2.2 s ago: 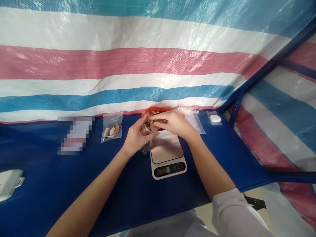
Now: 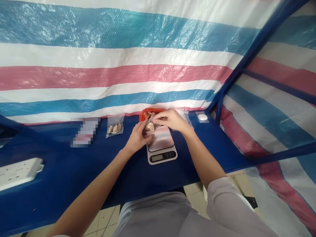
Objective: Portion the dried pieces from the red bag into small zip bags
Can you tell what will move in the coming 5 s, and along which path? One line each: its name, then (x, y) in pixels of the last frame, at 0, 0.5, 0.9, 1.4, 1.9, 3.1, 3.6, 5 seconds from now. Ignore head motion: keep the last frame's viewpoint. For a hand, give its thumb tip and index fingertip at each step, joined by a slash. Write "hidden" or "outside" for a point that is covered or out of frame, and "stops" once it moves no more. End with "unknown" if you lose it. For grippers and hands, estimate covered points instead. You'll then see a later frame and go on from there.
small clear zip bag with dried pieces: (149, 130) (153, 135) (151, 135) (159, 133) stops
handful of dried pieces: (150, 129) (154, 135) (152, 135) (158, 133) (160, 133) stops
left hand: (153, 135)/(150, 118) (153, 128)/(153, 128) (151, 124)/(151, 127) (151, 139)/(151, 132) (153, 139)/(153, 132) (141, 144)/(140, 134) unknown
right hand: (154, 121)/(150, 122) (158, 126)/(156, 127) (159, 125)/(156, 125) (171, 129)/(171, 129) (175, 130)/(174, 130) (179, 136)/(177, 130) (179, 136)/(177, 130) (172, 131)/(170, 130)

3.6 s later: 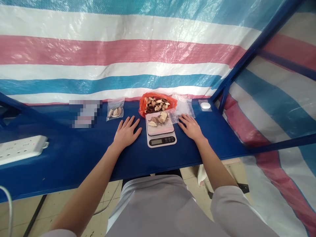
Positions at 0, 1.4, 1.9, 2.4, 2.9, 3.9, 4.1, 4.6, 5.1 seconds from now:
small clear zip bag with dried pieces: (160, 119) (160, 121) (152, 115) (159, 119) (158, 121) stops
handful of dried pieces: (159, 119) (160, 120) (152, 117) (159, 121) (158, 121) (159, 123) stops
right hand: (179, 123)/(178, 117) (172, 117)/(170, 115) (161, 103)/(157, 103) (163, 102)/(161, 101) (162, 104)/(161, 105) (164, 106)/(164, 108) (164, 105)/(164, 109) (162, 106)/(162, 110) (161, 107)/(161, 111)

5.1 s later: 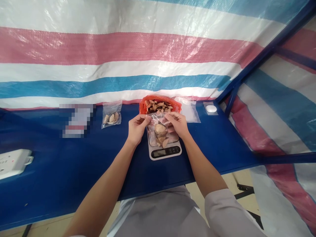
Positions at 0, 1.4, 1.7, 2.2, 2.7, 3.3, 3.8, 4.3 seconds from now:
left hand: (151, 118)/(150, 119) (153, 119)/(152, 119) (154, 119)/(153, 119) (155, 119)/(153, 119) (159, 115)/(157, 116) (158, 114)/(156, 114) (160, 116)/(158, 116) (158, 118)/(157, 119)

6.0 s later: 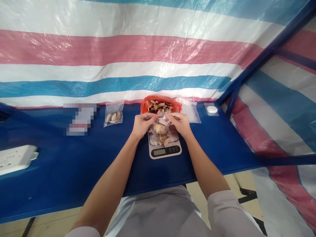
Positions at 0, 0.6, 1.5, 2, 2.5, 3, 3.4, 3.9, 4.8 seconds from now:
small clear zip bag with dried pieces: (161, 132) (162, 130) (163, 131) (162, 130) (162, 129) (162, 129) (156, 127) (131, 118) (130, 112)
handful of dried pieces: (161, 134) (162, 132) (165, 133) (163, 132) (163, 131) (162, 131) (156, 129) (132, 122) (132, 112)
left hand: (159, 117)/(157, 118) (157, 116)/(156, 118) (156, 115)/(155, 117) (157, 115)/(155, 116) (155, 114)/(155, 116) (155, 114)/(155, 116) (148, 109)/(149, 111) (120, 104)/(122, 106) (118, 117)/(121, 112)
right hand: (166, 115)/(164, 118) (166, 115)/(165, 116) (167, 115)/(166, 116) (168, 115)/(165, 116) (169, 114)/(166, 115) (169, 112)/(166, 113) (162, 110)/(160, 109) (135, 104)/(133, 104) (124, 118)/(124, 116)

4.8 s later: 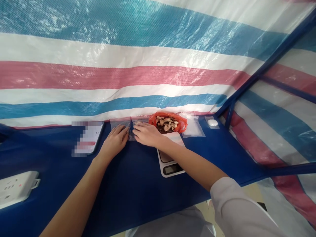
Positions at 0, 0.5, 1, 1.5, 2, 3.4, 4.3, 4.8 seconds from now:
small clear zip bag with dried pieces: (140, 128) (141, 127) (145, 129) (150, 132) stops
empty small clear zip bag: hidden hidden hidden (194, 123) (194, 123) (192, 126) (197, 133) (183, 135)
left hand: (128, 133)/(130, 128) (129, 132)/(132, 126) (136, 134)/(137, 129) (147, 140)/(149, 133) (149, 141)/(148, 131) (149, 140)/(148, 130) (173, 131)/(170, 129) (174, 130)/(170, 128)
right hand: (135, 134)/(134, 132) (139, 134)/(136, 133) (147, 135)/(142, 135) (188, 133)/(183, 130) (189, 135)/(188, 129) (192, 134)/(188, 131) (203, 124)/(195, 122) (191, 127)/(185, 128)

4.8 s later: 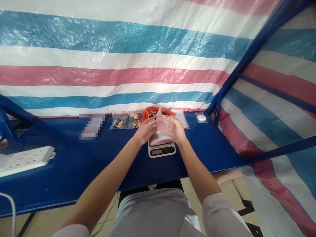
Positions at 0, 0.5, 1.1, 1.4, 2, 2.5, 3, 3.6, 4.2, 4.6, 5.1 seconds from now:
empty small clear zip bag: (164, 122) (153, 128) (146, 131) (147, 133) (147, 134) (148, 133) (150, 131) (151, 130) (150, 132) (153, 127) (153, 129)
left hand: (158, 119)/(156, 118) (147, 118)/(145, 116) (144, 119)/(143, 116) (153, 117)/(151, 123) (152, 119)/(150, 123) (154, 122)/(152, 124) (152, 123)/(148, 126) (153, 123)/(151, 126) (149, 125)/(148, 122) (159, 136)/(150, 113) (155, 130)/(152, 118)
right hand: (170, 115)/(166, 116) (165, 115)/(158, 117) (153, 119)/(153, 119) (154, 120)/(153, 120) (153, 124)/(151, 124) (153, 123)/(152, 126) (157, 121)/(156, 124) (156, 122)/(154, 124) (157, 122)/(156, 125) (156, 123)/(154, 125) (158, 118)/(156, 119)

